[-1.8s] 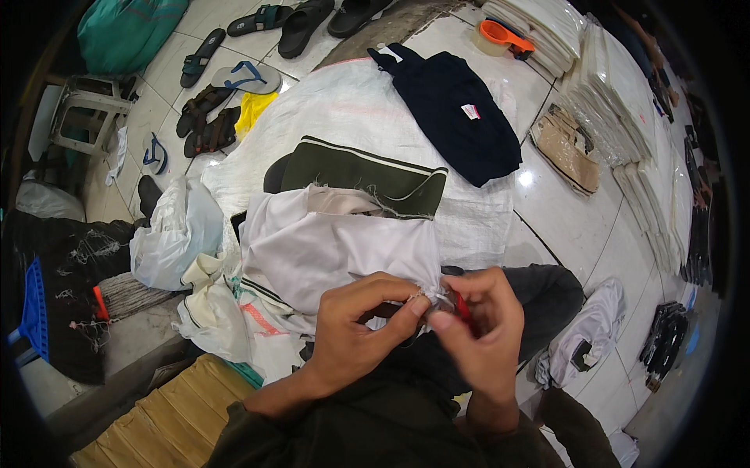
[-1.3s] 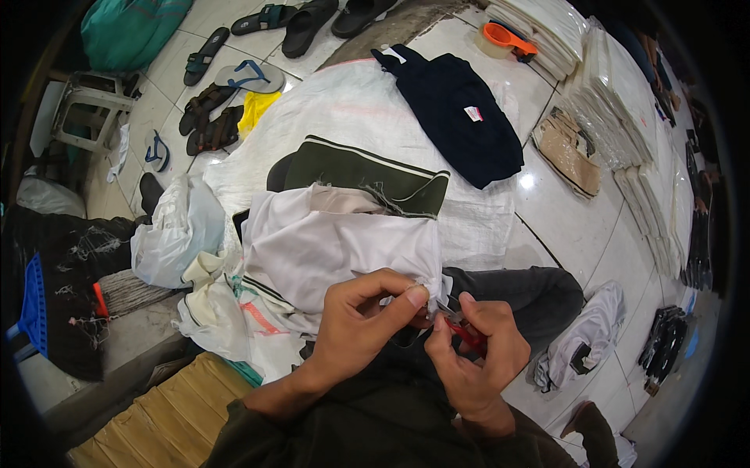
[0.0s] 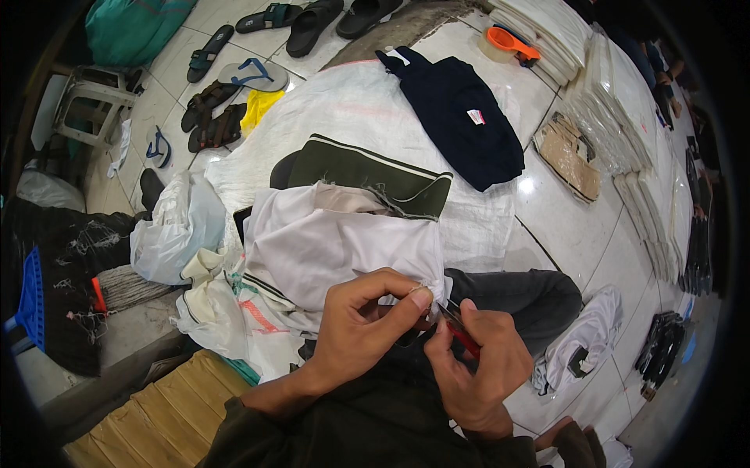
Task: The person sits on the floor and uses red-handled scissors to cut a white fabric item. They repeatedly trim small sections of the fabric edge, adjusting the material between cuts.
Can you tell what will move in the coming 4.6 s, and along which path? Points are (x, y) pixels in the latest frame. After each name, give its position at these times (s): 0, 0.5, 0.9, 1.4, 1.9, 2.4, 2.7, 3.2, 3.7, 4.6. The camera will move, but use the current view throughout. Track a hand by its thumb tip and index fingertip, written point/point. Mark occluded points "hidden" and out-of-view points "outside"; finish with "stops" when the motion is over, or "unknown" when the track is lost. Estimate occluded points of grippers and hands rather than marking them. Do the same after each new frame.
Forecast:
red-handled thread scissors: (461, 331) (461, 330) (454, 312) (454, 318) (463, 325) (465, 325) (461, 306) (459, 316) (490, 291) (493, 321)
left hand: (422, 299)/(429, 296) (422, 300)/(428, 296) (419, 297)/(428, 291) (419, 296)/(426, 290) (416, 296)/(424, 288) (419, 298)/(426, 291) (423, 303)/(429, 297) (410, 297)/(416, 262) (436, 281)/(440, 256) (453, 305)/(456, 296)
right hand: (446, 320)/(467, 304) (446, 319)/(468, 304) (427, 323)/(444, 296) (461, 324)/(454, 294) (427, 318)/(458, 299) (431, 318)/(460, 299) (441, 315)/(458, 284) (423, 284)/(447, 260) (470, 279)/(458, 292) (462, 305)/(454, 310)

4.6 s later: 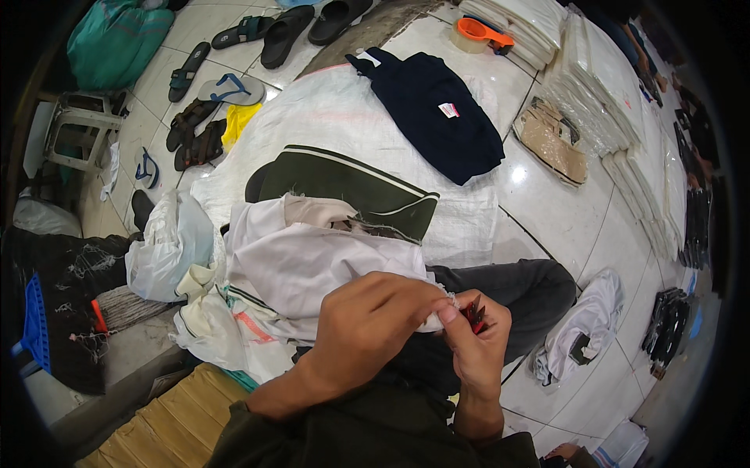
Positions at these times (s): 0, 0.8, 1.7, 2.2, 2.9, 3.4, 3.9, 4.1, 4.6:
red-handled thread scissors: (476, 317) (481, 295) (474, 303) (473, 298) (462, 298) (478, 291) (472, 296) (466, 305) (326, 391)
left hand: (430, 305)/(431, 295) (418, 305)/(411, 298) (425, 312)/(424, 291) (407, 292)/(405, 292) (411, 314)/(406, 281) (425, 315)/(420, 281) (403, 302)/(408, 296) (387, 303)/(387, 293) (299, 276)/(314, 266)
right hand: (442, 303)/(435, 309) (453, 290)/(445, 298) (445, 304)/(436, 298) (448, 296)/(435, 295) (440, 289)/(423, 293) (451, 285)/(439, 296) (449, 284)/(438, 298) (443, 287)/(433, 298) (319, 370)/(313, 356)

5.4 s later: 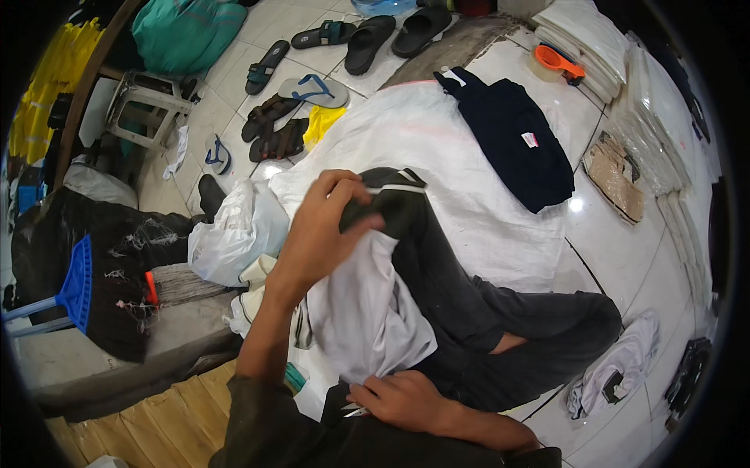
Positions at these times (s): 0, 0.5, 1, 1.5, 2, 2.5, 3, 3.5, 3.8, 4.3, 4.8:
red-handled thread scissors: (357, 409) (436, 366) (517, 302) (476, 269) (507, 307) (495, 331) (500, 335) (500, 334) (519, 326) (504, 338) (506, 333)
white shirt with olive green collar: (366, 292) (276, 267) (387, 276) (383, 269) (399, 263) (403, 265) stops
left hand: (351, 214)/(338, 191) (118, 301)/(125, 310) (301, 328)/(289, 322) (410, 291)/(397, 256) (457, 303)/(458, 286) (458, 318)/(463, 298) (458, 318)/(467, 297) (463, 319)/(466, 298) (468, 322)/(472, 303) stops
right hand: (368, 398)/(363, 386) (466, 281)/(462, 275) (494, 274)/(493, 266) (435, 270)/(432, 269) (478, 297)/(489, 284) (479, 322)/(497, 304) (483, 327)/(504, 310) (482, 324)/(503, 307) (493, 321)/(522, 302) (489, 328)/(508, 312) (484, 325)/(508, 306)

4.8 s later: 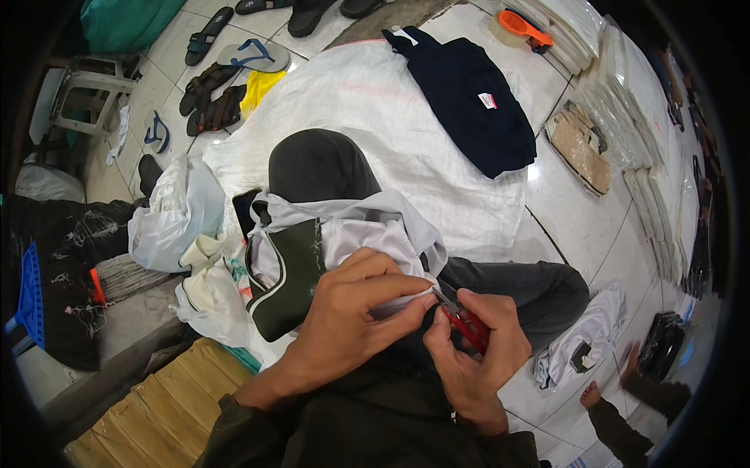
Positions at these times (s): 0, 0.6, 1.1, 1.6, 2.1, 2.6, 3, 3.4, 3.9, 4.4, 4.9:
red-handled thread scissors: (464, 322) (472, 328) (469, 318) (469, 328) (466, 332) (466, 333) (465, 331) (464, 330) (464, 329) (449, 317) (458, 321)
left hand: (422, 307)/(425, 286) (421, 290)/(425, 284) (426, 299)/(432, 288) (428, 283)/(424, 289) (429, 284)/(422, 291) (430, 287)/(420, 288) (430, 286)/(421, 287) (430, 285)/(422, 289) (430, 289)/(422, 294) (427, 288)/(421, 303) (432, 289)/(422, 301)
right hand: (438, 311)/(465, 292) (447, 314)/(475, 297) (447, 305)/(474, 286) (449, 315)/(473, 300) (448, 319)/(470, 304) (449, 321)/(472, 303) (452, 319)/(475, 303) (450, 319)/(473, 302) (443, 317)/(470, 300) stops

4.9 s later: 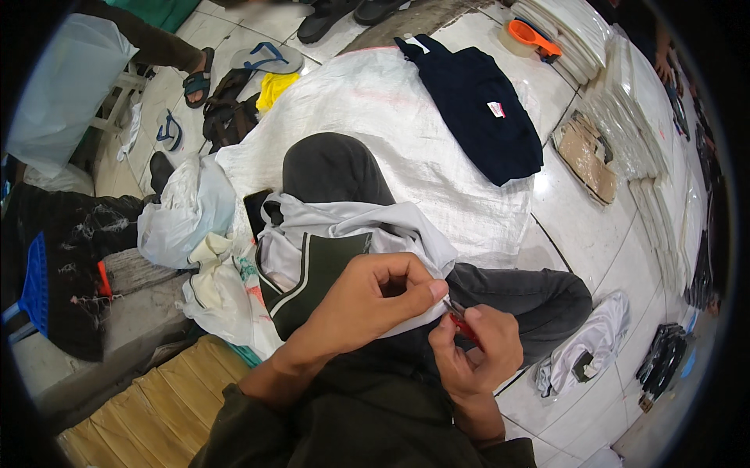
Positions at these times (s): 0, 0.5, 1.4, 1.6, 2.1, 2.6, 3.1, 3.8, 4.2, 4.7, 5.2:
red-handled thread scissors: (462, 323) (468, 324) (466, 321) (466, 324) (473, 329) (474, 336) (475, 337) (479, 341) (475, 340) stops
right hand: (444, 315)/(468, 306) (440, 318)/(468, 300) (439, 324)/(466, 300) (442, 322)/(471, 301) (445, 321)/(474, 312) (456, 333)/(483, 317) (449, 329)/(479, 314) (443, 331)/(478, 318) (455, 332)/(478, 319) stops

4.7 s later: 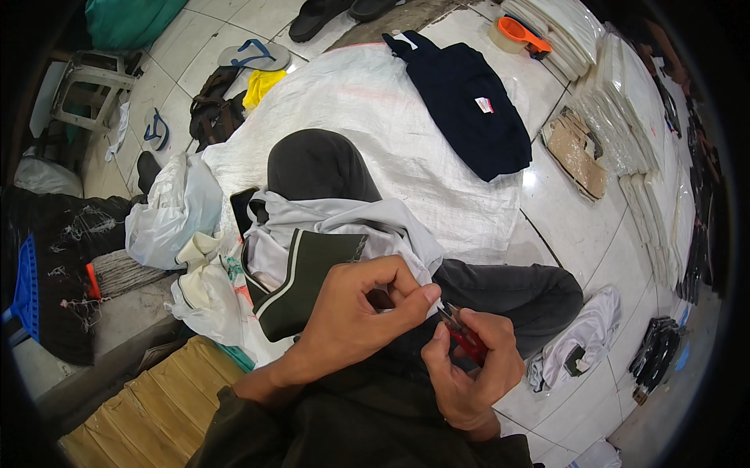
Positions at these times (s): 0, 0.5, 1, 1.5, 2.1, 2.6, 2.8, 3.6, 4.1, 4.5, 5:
red-handled thread scissors: (463, 335) (462, 333) (468, 331) (488, 339) (462, 335) (469, 332) (469, 331) (463, 323) (478, 325) (493, 324) (486, 312)
left hand: (429, 295)/(412, 308) (430, 293)/(411, 309) (432, 295)/(416, 310) (438, 298)/(430, 305) (434, 294)/(423, 307) (429, 308)/(437, 300) (431, 308)/(438, 300) (432, 308)/(438, 302) (439, 313)/(441, 296) (437, 312)/(435, 297) (440, 315)/(438, 307)
right hand: (442, 326)/(465, 312) (441, 326)/(464, 311) (435, 322)/(466, 305) (432, 330)/(475, 294) (443, 325)/(468, 313) (449, 319)/(473, 305) (450, 319)/(474, 305) (449, 311)/(468, 303) (448, 314)/(477, 297) (456, 317)/(490, 301) (447, 300)/(454, 293)

